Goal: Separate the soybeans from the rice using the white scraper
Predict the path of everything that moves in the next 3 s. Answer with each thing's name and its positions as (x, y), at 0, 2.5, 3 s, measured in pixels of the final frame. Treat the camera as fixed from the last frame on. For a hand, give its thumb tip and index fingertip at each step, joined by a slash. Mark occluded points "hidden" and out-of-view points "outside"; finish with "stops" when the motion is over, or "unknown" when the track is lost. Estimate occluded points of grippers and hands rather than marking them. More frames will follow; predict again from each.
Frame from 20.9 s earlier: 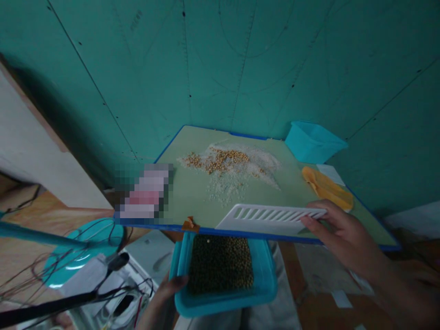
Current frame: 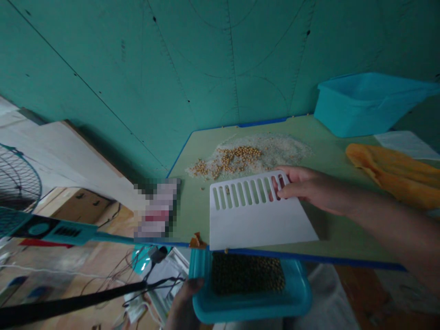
white slotted plastic scraper: (256, 211) (246, 196) (257, 211)
small bunch of soybeans: hidden (218, 225) (225, 246)
left hand: (203, 278)/(211, 266) (198, 270)/(197, 265) (205, 276)/(211, 264)
right hand: (278, 198)/(273, 191) (269, 188)/(262, 175) (278, 202)/(269, 191)

